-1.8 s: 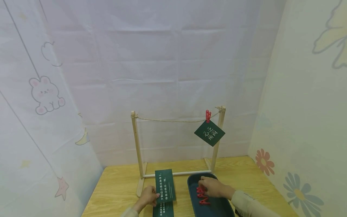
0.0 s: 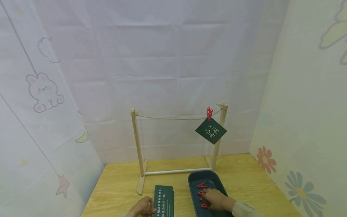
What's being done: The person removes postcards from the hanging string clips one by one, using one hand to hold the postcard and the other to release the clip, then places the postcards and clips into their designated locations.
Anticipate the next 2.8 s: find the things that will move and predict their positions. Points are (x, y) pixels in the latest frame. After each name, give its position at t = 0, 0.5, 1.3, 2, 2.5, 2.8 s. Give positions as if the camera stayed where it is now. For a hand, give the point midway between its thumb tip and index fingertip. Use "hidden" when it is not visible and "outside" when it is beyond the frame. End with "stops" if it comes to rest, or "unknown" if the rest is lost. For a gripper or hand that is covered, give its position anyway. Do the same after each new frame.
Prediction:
left hand: (157, 213) (158, 214) (158, 205) (168, 186) (174, 182) (178, 179)
right hand: (211, 208) (211, 203) (210, 195) (206, 172) (209, 156) (209, 147)

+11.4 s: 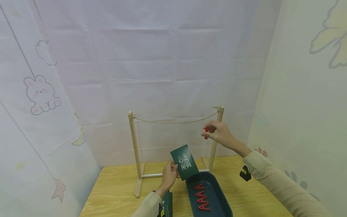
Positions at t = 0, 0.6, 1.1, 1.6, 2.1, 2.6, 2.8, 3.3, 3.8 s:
green postcard with four large characters: (184, 162) (178, 171) (170, 181) (166, 190) (164, 198) (164, 203) (163, 203) stops
red clothespin: (207, 133) (205, 141) (204, 150) (203, 164) (201, 179) (203, 191) (203, 197) (205, 210) (205, 214)
left hand: (181, 167) (174, 174) (166, 184) (161, 192) (159, 199) (159, 203) stops
right hand: (207, 133) (205, 142) (205, 153) (207, 167) (206, 181) (208, 193) (209, 199) (211, 212) (210, 216)

